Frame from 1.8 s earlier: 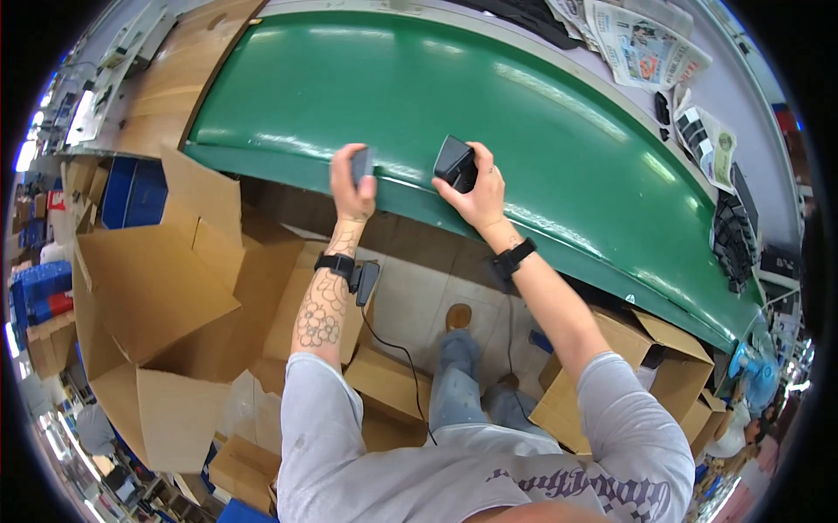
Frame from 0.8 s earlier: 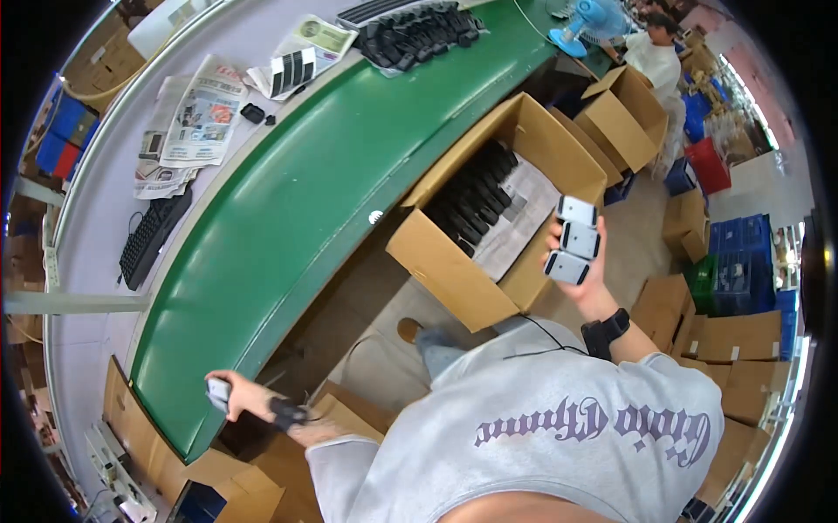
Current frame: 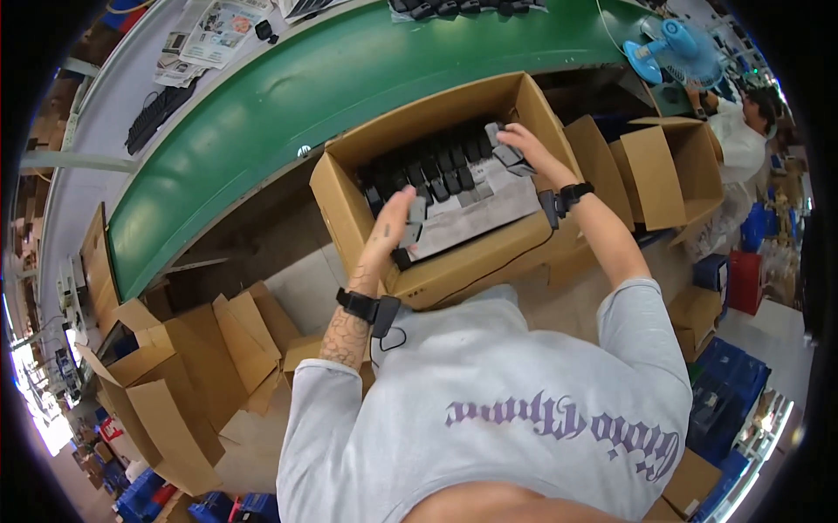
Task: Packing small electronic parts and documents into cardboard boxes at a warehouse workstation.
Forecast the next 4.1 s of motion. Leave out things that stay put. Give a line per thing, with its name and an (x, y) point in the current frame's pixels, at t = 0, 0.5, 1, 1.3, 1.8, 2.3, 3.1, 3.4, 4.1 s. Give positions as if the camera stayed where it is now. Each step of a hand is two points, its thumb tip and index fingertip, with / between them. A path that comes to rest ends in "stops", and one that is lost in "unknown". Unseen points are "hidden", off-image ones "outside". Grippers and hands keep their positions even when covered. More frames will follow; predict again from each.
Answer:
bunch of three black and silver parts: (507, 150) (489, 165) (484, 178) (496, 172) (494, 176) (491, 169) (485, 159) stops
pair of black and silver parts: (412, 222) (419, 292) (410, 310) (397, 297) (419, 258) (410, 255) (403, 255) (401, 257) (403, 280)
left hand: (408, 195)/(417, 211) (405, 246)/(416, 250) (397, 257)/(409, 257) (397, 239)/(406, 242) (445, 239)/(417, 236) (426, 248)/(413, 224) (417, 248)/(400, 224) (408, 250)/(395, 227) (418, 263)/(410, 256)
right hand: (505, 132)/(498, 133) (492, 182)/(487, 157) (490, 191)/(482, 167) (497, 180)/(501, 155) (501, 184)/(508, 167) (502, 168)/(508, 155) (550, 189)/(545, 184) (549, 192)/(544, 187) unknown

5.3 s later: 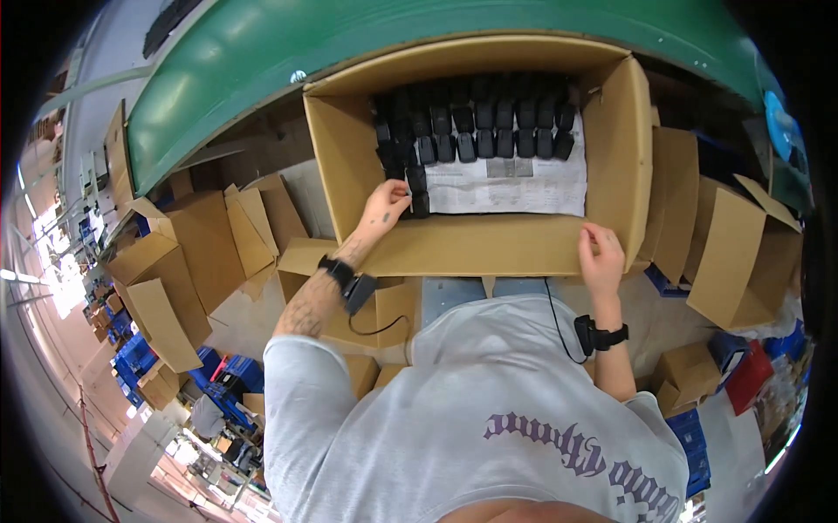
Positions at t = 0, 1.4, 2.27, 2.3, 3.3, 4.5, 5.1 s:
large open cardboard box of black parts: (478, 160) (438, 164) (407, 211) (407, 212) (455, 152) (441, 152) (409, 178)
left hand: (406, 199)/(400, 179) (358, 256)/(354, 258) (373, 321)/(374, 323) (373, 322)/(373, 323) (378, 272)/(374, 271) (376, 253)/(373, 263) (353, 288)/(351, 293)
right hand: (589, 233)/(589, 226) (575, 156)/(576, 144) (511, 175)/(507, 167) (515, 175)/(511, 167) (602, 160)/(602, 155) (597, 152)/(607, 147) (563, 152)/(565, 149)

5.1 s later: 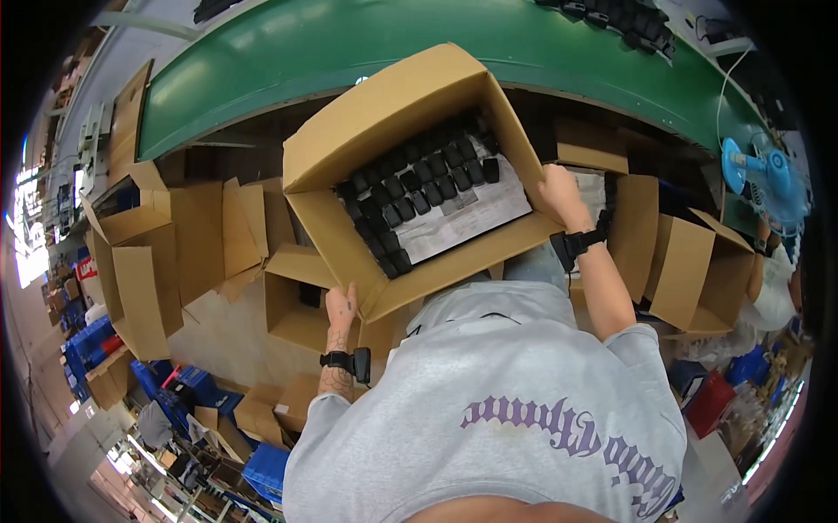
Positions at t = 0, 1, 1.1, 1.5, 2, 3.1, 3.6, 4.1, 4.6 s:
large open cardboard box of black parts: (422, 190) (420, 184) (417, 189) (418, 190) (408, 211) (389, 201) (390, 209) (397, 202) (394, 199)
left hand: (354, 284)/(349, 289) (374, 300)/(370, 308) (372, 300)/(367, 308) (381, 297)/(375, 304) (402, 319)/(400, 329) (414, 301)/(421, 311) (423, 312)/(430, 321) (430, 318)/(440, 328) (429, 316)/(440, 326)
right hand: (545, 180)/(547, 179) (531, 169)/(534, 170) (526, 165)/(530, 165) (518, 143)/(523, 141) (486, 134)/(488, 132) (443, 88)/(445, 82) (395, 140)/(390, 139) (395, 128)/(397, 127) (391, 126)/(393, 127)

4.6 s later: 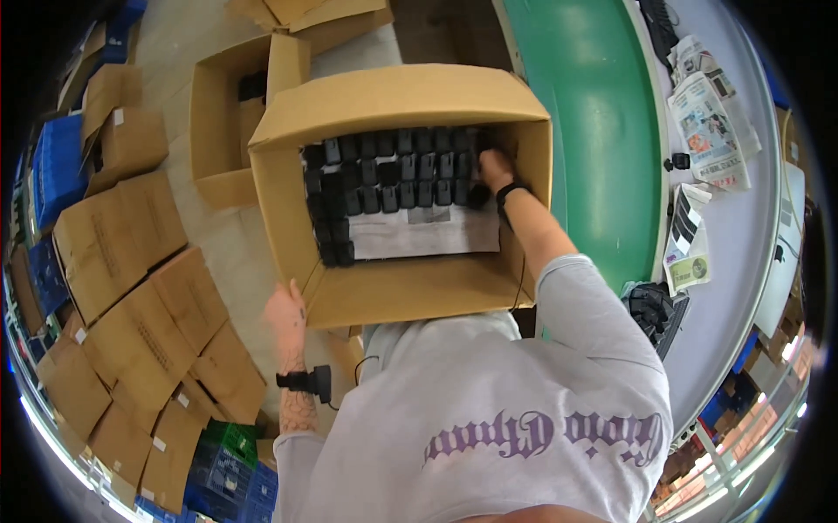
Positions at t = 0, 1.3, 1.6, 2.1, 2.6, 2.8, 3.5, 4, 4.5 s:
left hand: (292, 284)/(286, 298) (294, 283)/(288, 292) (293, 283)/(286, 293) (292, 283)/(285, 291) (291, 287)/(283, 290) (293, 284)/(284, 287) (293, 283)/(284, 287) (292, 282)/(288, 295) (306, 265)/(299, 274)
right hand: (478, 163)/(476, 163) (471, 169)/(485, 152) (473, 178)/(482, 160) (473, 141)/(474, 140) (471, 136)/(473, 137) (474, 140)/(477, 136) (467, 135)/(482, 130) (487, 173)/(483, 168) (546, 268)/(552, 259)

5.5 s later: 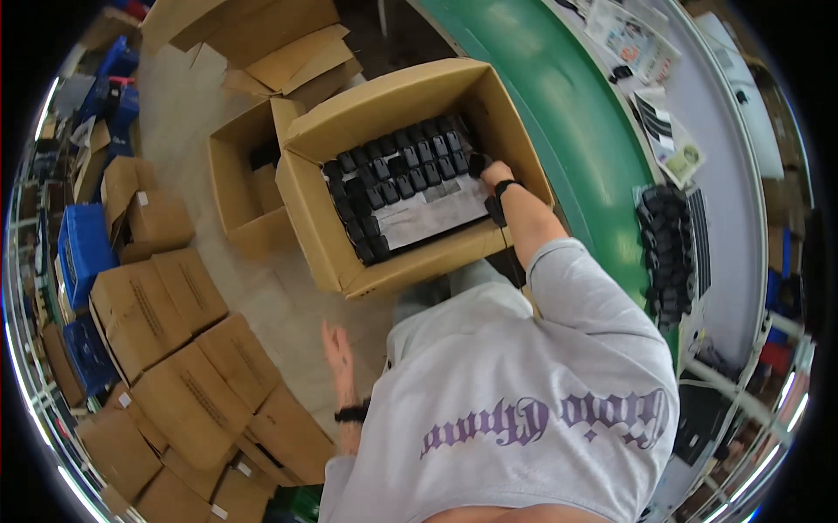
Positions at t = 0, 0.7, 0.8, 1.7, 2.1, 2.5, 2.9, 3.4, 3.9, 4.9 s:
left hand: (337, 341)/(324, 330) (411, 413)/(407, 413) (410, 407)/(409, 407) (373, 247)/(370, 242) (372, 246)/(370, 243) (411, 273)/(408, 262) (411, 270)/(412, 259) (418, 273)/(419, 261) (423, 273)/(417, 259) (637, 229)/(658, 218)
right hand: (472, 170)/(480, 170) (461, 161)/(472, 158) (462, 154)/(475, 152) (541, 197)/(538, 190) (542, 196)/(539, 189) (556, 247)/(555, 240) (568, 342)/(570, 337) (603, 302)/(602, 296) (610, 265)/(606, 259) (654, 277)/(669, 279)

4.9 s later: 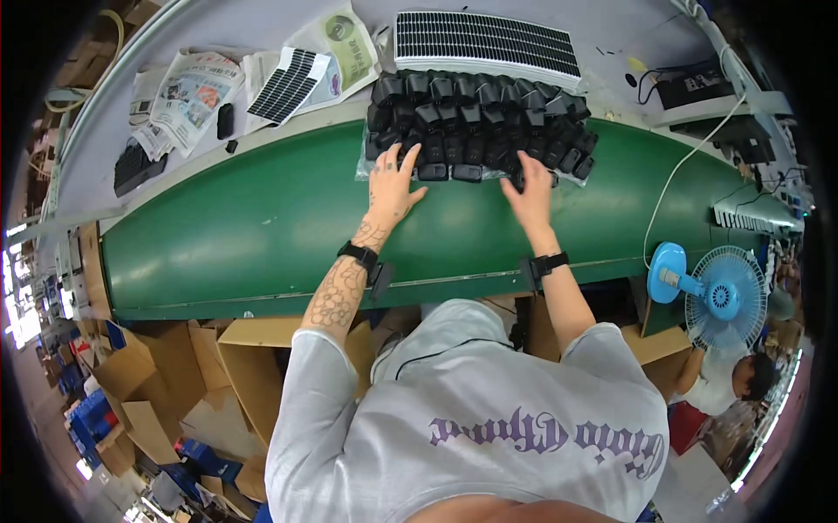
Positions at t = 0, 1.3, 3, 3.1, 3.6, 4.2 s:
handful of black plastic parts: (416, 170) (356, 235) (344, 389) (342, 393) (358, 400) (346, 389)
handful of black plastic parts: (521, 177) (484, 153) (344, 375) (344, 378) (363, 365) (346, 354)
left hand: (421, 189)/(415, 147) (363, 238)/(344, 220) (345, 386)/(341, 391) (341, 389)/(339, 395) (347, 403)/(353, 398) (345, 386)/(349, 384)
right hand: (503, 179)/(520, 152) (470, 160)/(482, 138) (350, 382)/(340, 371) (348, 383)/(339, 373) (355, 366)/(356, 349) (353, 359)/(345, 349)

